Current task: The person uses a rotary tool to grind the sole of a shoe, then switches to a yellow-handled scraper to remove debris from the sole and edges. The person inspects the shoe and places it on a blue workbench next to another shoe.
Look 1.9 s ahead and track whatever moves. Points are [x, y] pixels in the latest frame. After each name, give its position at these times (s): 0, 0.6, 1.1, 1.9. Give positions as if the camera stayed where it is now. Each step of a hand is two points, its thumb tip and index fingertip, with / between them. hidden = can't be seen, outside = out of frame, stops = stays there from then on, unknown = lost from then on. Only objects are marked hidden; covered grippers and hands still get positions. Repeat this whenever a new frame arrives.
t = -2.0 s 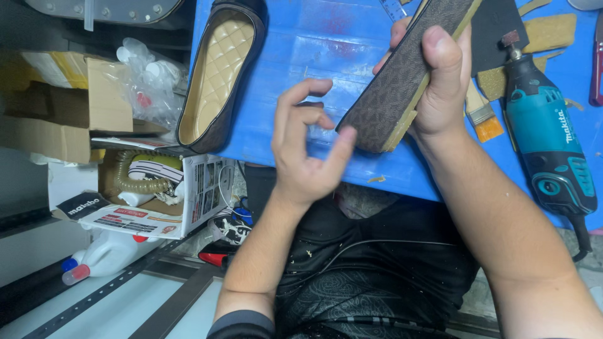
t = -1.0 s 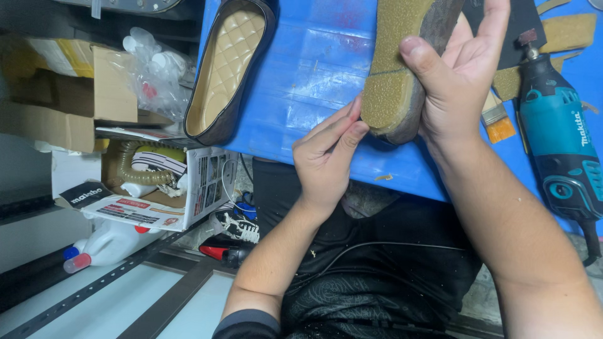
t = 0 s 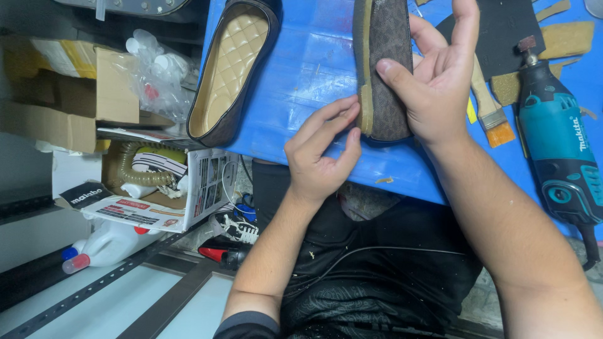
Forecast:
brown flat shoe with tan rubber sole: [383, 49] [369, 48] [352, 39] [331, 24]
left hand: [358, 128]/[355, 106] [357, 103]/[349, 65] [387, 122]/[352, 64] [374, 84]/[346, 30]
right hand: [384, 65]/outside [372, 89]/outside [391, 73]/outside [421, 44]/outside

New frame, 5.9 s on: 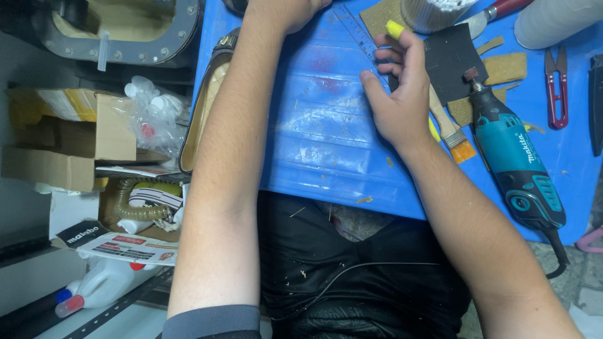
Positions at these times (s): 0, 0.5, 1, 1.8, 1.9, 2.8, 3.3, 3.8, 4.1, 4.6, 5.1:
brown flat shoe with tan rubber sole: hidden hidden [350, 21] [325, 85] [326, 85] [327, 86] [324, 87] [382, 63] [381, 63] [378, 71] [383, 71]
right hand: [364, 75]/[392, 35] [363, 77]/[390, 39] [422, 48]/[448, 17] [364, 77]/[378, 42] [371, 67]/[387, 39] [382, 64]/[403, 33] [373, 75]/[394, 41] [439, 62]/[419, 19] [421, 64]/[439, 12] [411, 53]/[424, 19] [419, 51]/[427, 23]

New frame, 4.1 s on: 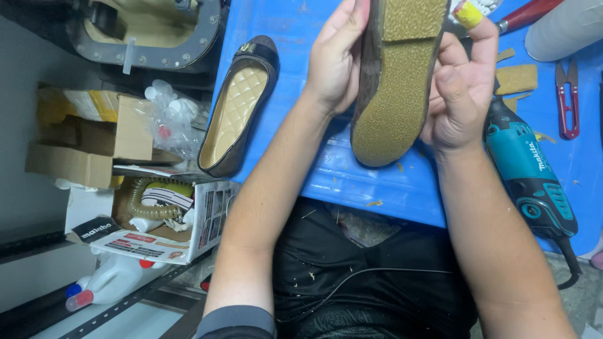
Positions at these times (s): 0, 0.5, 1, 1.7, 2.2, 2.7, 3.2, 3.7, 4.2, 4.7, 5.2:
brown flat shoe with tan rubber sole: [398, 68] [393, 76] [398, 76] [397, 75] [395, 77] [377, 83] [364, 101] [358, 107] [344, 75] [356, 13] [344, 41]
left hand: [358, 5]/outside [366, 25]/outside [383, 60]/[374, 2] [379, 52]/[375, 5] [378, 53]/[374, 3] [380, 52]/[373, 3] [365, 41]/[376, 34] [371, 55]/[393, 31] [314, 28]/[354, 24] [345, 51]/[346, 1] [393, 90]/[390, 54]
right hand: [441, 71]/[458, 19] [429, 59]/[441, 25] [437, 57]/[445, 28] [436, 58]/[443, 28] [433, 59]/[446, 27] [411, 60]/[435, 34] [417, 54]/[454, 22] [432, 67]/[473, 11] [449, 54]/[464, 20] [412, 68]/[482, 25] [449, 49]/[484, 13]

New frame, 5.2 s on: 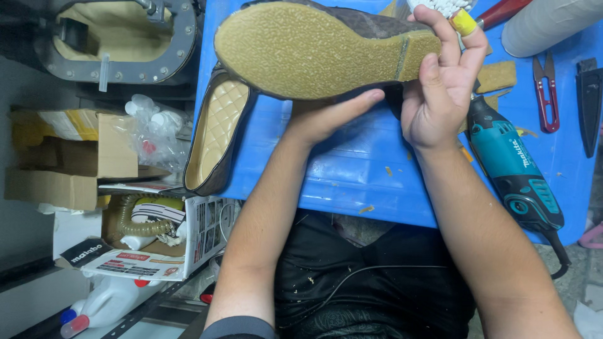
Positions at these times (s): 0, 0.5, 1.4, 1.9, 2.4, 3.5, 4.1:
brown flat shoe with tan rubber sole: [325, 53] [344, 95] [287, 165] [306, 175] [295, 166] [295, 145] [295, 144]
yellow-handled scraper blade: hidden hidden hidden [419, 116] hidden [361, 129] [357, 128]
left hand: [377, 99]/[371, 63] [403, 106]/[373, 39] [331, 185]/[293, 132] [357, 162]/[314, 131] [348, 167]/[312, 129] [346, 157]/[315, 117] [346, 158]/[316, 114]
right hand: [428, 57]/[459, 20] [436, 53]/[451, 21] [420, 121]/[431, 96] [419, 136]/[426, 115] [436, 129]/[444, 115] [364, 136]/[382, 130] [361, 136]/[378, 128]

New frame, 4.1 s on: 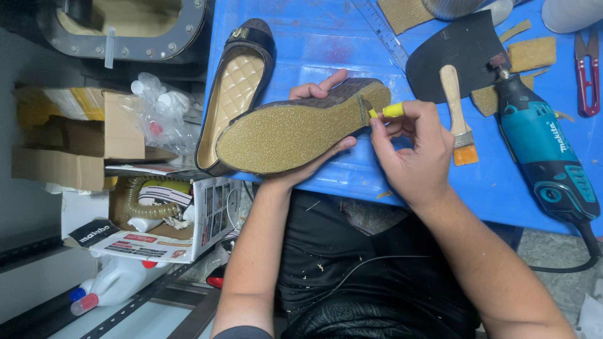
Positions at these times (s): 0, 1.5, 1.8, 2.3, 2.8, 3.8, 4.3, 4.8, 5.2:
brown flat shoe with tan rubber sole: [303, 129] [303, 127] [304, 125] [304, 124] [305, 124] [306, 120] stops
yellow-handled scraper blade: [371, 112] [373, 121] [373, 121] [373, 126] [375, 126] [374, 123] [375, 126] [374, 123] [375, 120]
left hand: [358, 144]/[327, 96] [358, 141]/[327, 96] [358, 141]/[329, 95] [359, 140]/[328, 95] [360, 139]/[326, 95] [359, 135]/[327, 93] [358, 132]/[328, 86] [361, 132]/[339, 82] [358, 133]/[342, 86]
right hand: [375, 121]/[395, 113] [373, 128]/[392, 124] [374, 129]/[393, 125] [374, 133]/[393, 129] [373, 134]/[392, 131] [373, 130]/[392, 127] [373, 134]/[393, 130] [373, 132]/[393, 127] [374, 128]/[393, 122]

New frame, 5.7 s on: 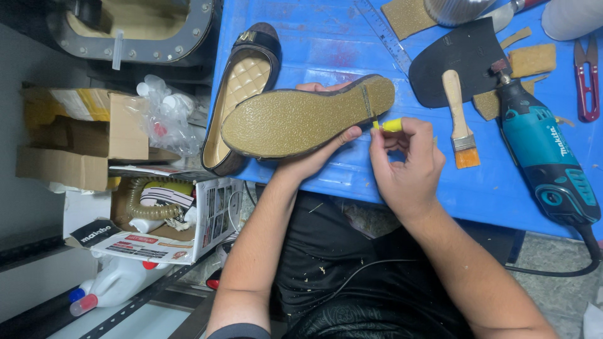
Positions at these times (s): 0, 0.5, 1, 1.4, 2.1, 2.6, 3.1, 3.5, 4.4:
brown flat shoe with tan rubber sole: [307, 119] [307, 119] [305, 116] [303, 107] [356, 118] [355, 114] [354, 114] [358, 117] [350, 115]
yellow-handled scraper blade: [375, 123] [375, 126] [373, 124] [395, 116] [458, 71] [452, 69] [446, 70] stops
left hand: [361, 133]/[346, 89] [360, 135]/[345, 91] [357, 131]/[328, 87] [342, 131]/[329, 82] [392, 187]/[394, 179] [401, 142]/[399, 121] [379, 128]/[373, 122] [357, 103]/[347, 102] [385, 119]/[379, 106]
right hand: [377, 131]/[396, 125] [374, 132]/[395, 125] [374, 132]/[394, 126] [404, 123]/[433, 112] [467, 75]/[503, 70] [458, 74]/[503, 62] [452, 76]/[497, 63] [450, 74]/[489, 64] [448, 74]/[482, 68]

